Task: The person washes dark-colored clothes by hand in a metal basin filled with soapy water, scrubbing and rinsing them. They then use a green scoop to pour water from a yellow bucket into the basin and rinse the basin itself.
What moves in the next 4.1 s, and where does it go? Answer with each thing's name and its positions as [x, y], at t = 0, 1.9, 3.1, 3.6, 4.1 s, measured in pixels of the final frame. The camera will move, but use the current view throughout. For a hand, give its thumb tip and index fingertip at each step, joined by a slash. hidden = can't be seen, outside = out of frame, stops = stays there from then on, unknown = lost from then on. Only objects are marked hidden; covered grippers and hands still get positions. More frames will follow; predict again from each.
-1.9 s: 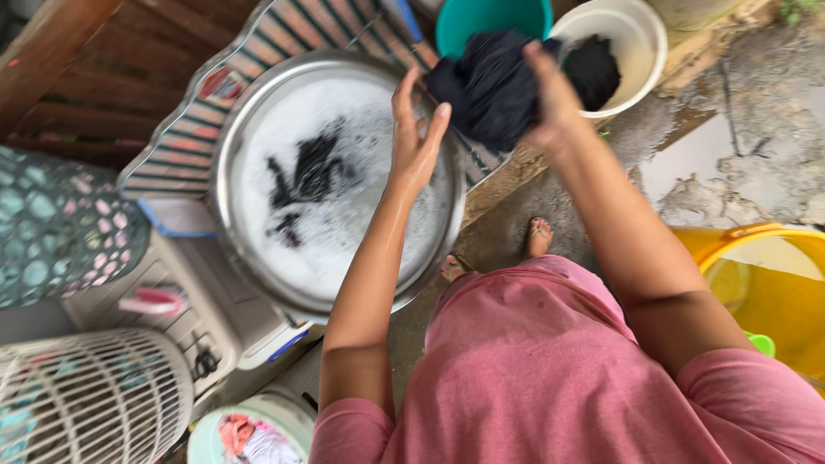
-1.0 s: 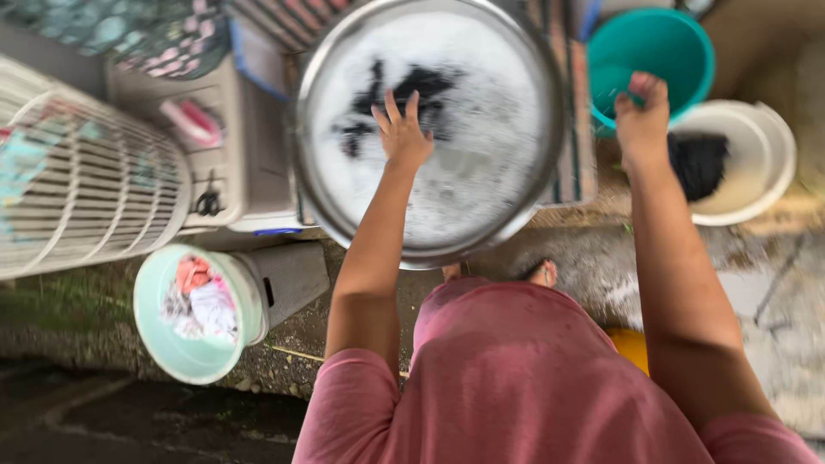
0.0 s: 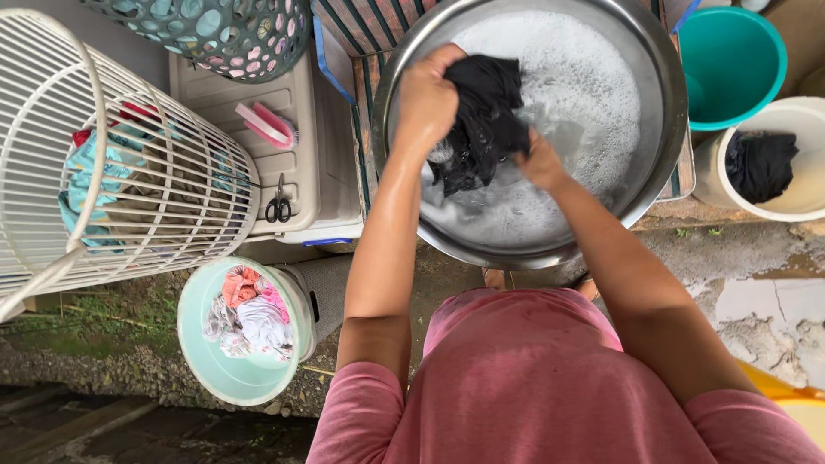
black drawstring shorts: [480, 119] [519, 109] [524, 148] [521, 92] [522, 106]
left hand: [442, 88]/[464, 61] [416, 84]/[397, 58] [481, 175]/[457, 166] [403, 63]/[402, 58] [456, 44]/[445, 18]
right hand: [511, 157]/[526, 126] [685, 43]/[698, 47] [553, 158]/[565, 139] unknown

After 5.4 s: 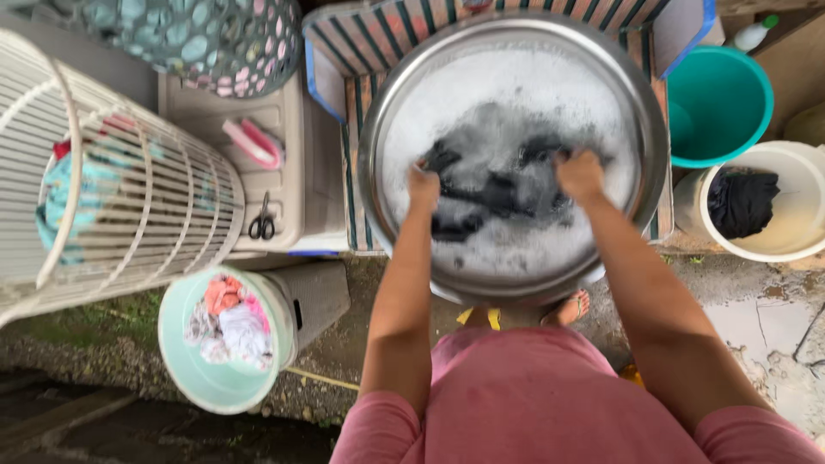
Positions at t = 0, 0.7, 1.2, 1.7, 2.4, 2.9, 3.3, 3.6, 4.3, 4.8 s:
black drawstring shorts: [500, 187] [523, 150] [542, 159] [526, 158] [554, 138] [559, 117] [536, 144] [535, 149] [507, 178] [504, 203]
left hand: [437, 167]/[426, 157] [452, 106]/[437, 71] [513, 192]/[502, 113] [508, 208]/[511, 161] [535, 231]/[491, 172] [467, 119]/[471, 106] [510, 136]/[524, 121] [433, 207]/[455, 208] [472, 204]/[463, 163] [487, 245]/[473, 186]

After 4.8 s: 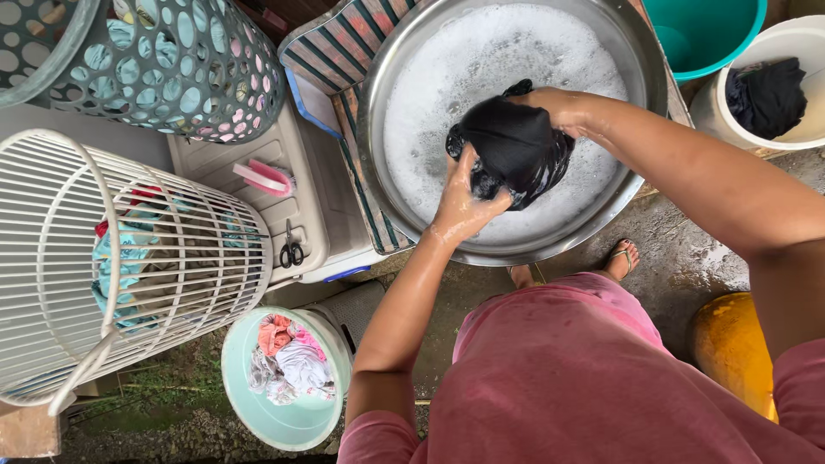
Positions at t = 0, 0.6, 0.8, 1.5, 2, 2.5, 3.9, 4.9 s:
black drawstring shorts: [511, 146] [480, 119] [471, 113] [568, 107] outside [784, 79] [775, 79] [775, 79]
left hand: [506, 192]/[476, 140] [421, 148]/[453, 139] [432, 144]/[444, 127] [586, 133]/[578, 87] outside outside [801, 362]/[806, 351] [764, 307]/[761, 294]
right hand: [509, 103]/[502, 117] [524, 67]/[499, 89] [570, 102]/[513, 112] [738, 95]/[679, 106] outside outside outside outside/[811, 435]

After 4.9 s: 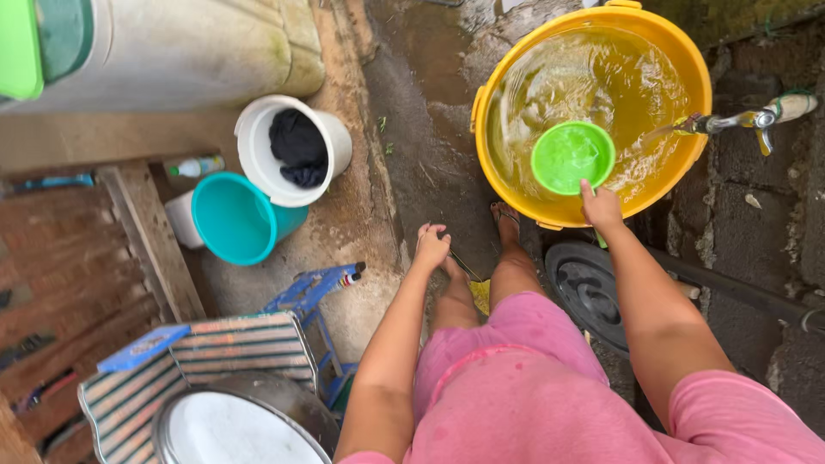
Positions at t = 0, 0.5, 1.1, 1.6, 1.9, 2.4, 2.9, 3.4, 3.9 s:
green plastic water scoop: [572, 159] [546, 113] outside outside outside outside outside outside outside
left hand: [450, 233]/[443, 224] [413, 190]/[405, 178] outside outside outside outside outside outside outside
right hand: [576, 176]/[587, 201] [561, 148]/[558, 168] outside outside outside outside outside outside outside

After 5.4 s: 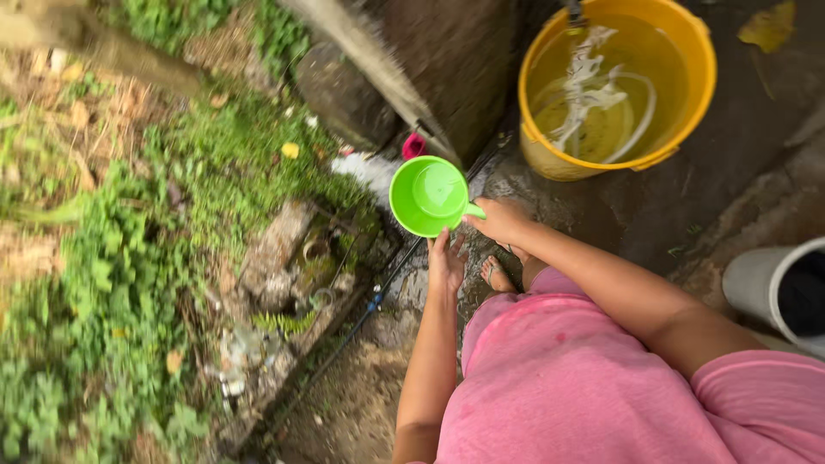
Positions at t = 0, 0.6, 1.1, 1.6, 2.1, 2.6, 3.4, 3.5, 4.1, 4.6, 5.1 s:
green plastic water scoop: [429, 196] [656, 122] outside outside outside outside outside outside outside outside [734, 236]
left hand: [445, 231]/[436, 223] [587, 171]/[588, 164] [824, 92]/[824, 87] outside outside outside outside outside outside outside outside
right hand: [464, 215]/[478, 206] [668, 168]/[670, 175] outside outside outside outside outside outside outside [818, 117]/[805, 123] [715, 175]/[744, 194]

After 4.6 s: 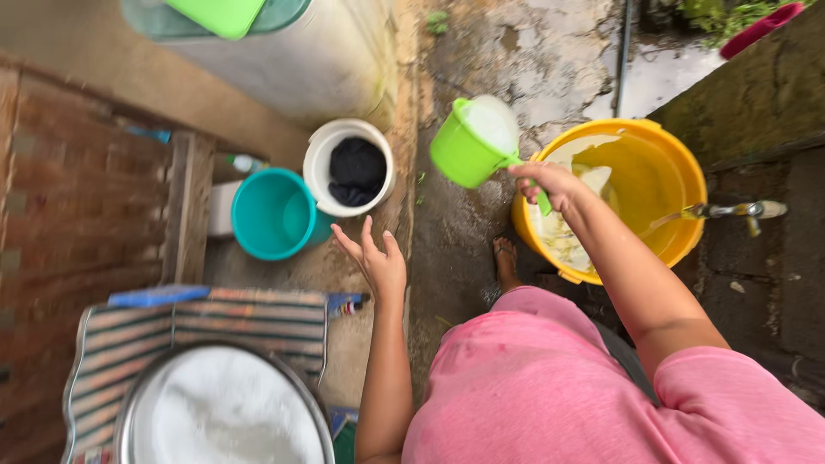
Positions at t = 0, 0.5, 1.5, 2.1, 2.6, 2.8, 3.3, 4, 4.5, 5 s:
green plastic water scoop: [474, 142] outside [188, 434] [246, 416] outside outside [349, 304] outside [422, 111] [222, 341]
left hand: [389, 234]/[370, 216] [399, 188]/[385, 170] outside outside outside outside [288, 374]/[255, 371] [431, 192]/[417, 172] [371, 234]/[350, 214] [287, 447]/outside
right hand: [512, 171]/[509, 173] [603, 19]/[570, 25] [248, 420]/[218, 407] [290, 413]/[267, 405] outside/[283, 455] outside/[290, 456] [404, 328]/[396, 305] [619, 22]/[586, 27] [463, 141]/[459, 130] [284, 351]/[261, 326]

